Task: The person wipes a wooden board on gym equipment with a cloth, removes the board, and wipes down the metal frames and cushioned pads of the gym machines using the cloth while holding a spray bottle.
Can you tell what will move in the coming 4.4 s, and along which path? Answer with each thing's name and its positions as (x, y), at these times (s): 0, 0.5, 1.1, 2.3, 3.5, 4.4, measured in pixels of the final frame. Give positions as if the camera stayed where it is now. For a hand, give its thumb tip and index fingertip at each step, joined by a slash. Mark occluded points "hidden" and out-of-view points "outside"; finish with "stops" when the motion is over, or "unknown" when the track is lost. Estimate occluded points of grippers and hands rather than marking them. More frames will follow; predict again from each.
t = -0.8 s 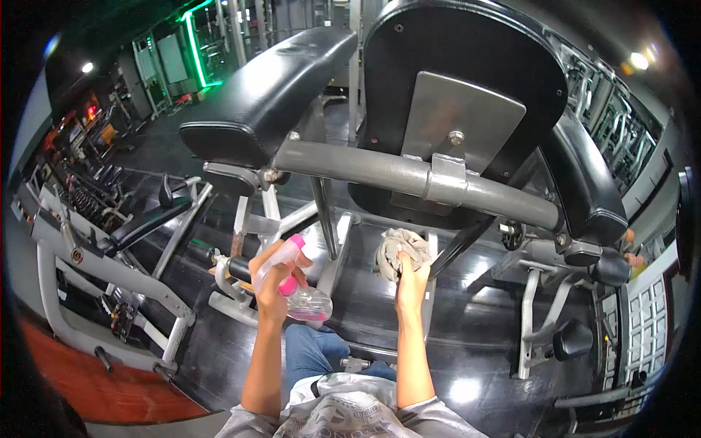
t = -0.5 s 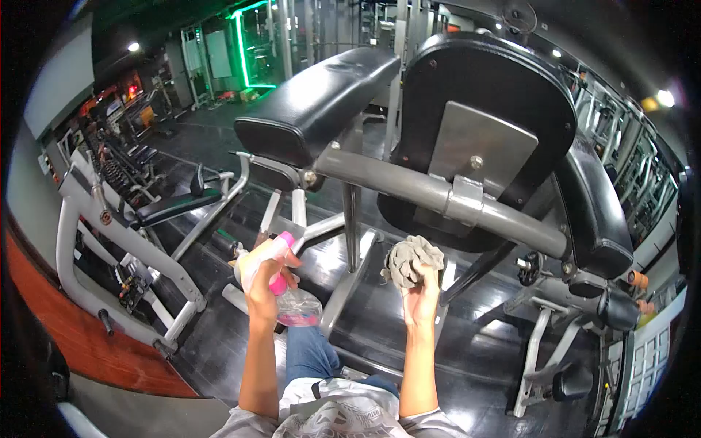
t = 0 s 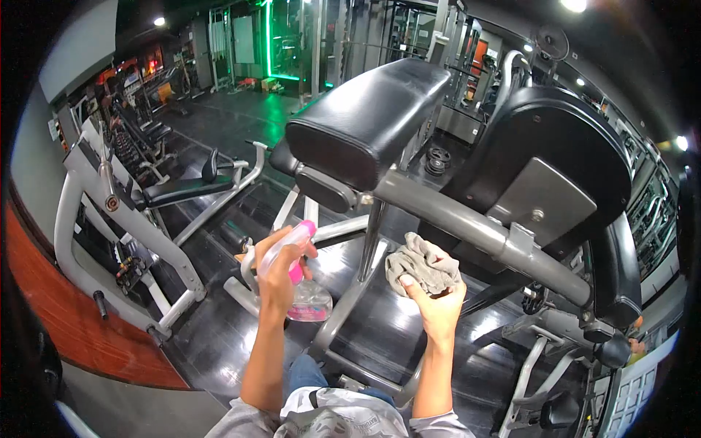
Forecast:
clear spray bottle with pink nozzle: (300, 281) (272, 269) (258, 271) (253, 246) (247, 253) (271, 266)
crumpled gray cloth: (421, 266) (315, 210) (367, 229) (335, 161) (280, 167) (374, 199)
left hand: (294, 240)/(310, 240) (269, 237)/(286, 239) (250, 241)/(269, 237) (249, 212)/(273, 212) (236, 222)/(264, 220) (270, 235)/(294, 239)
right hand: (403, 278)/(421, 246) (324, 225)/(307, 196) (371, 252)/(356, 217) (341, 174)/(323, 136) (296, 172)/(275, 147) (366, 201)/(366, 177)

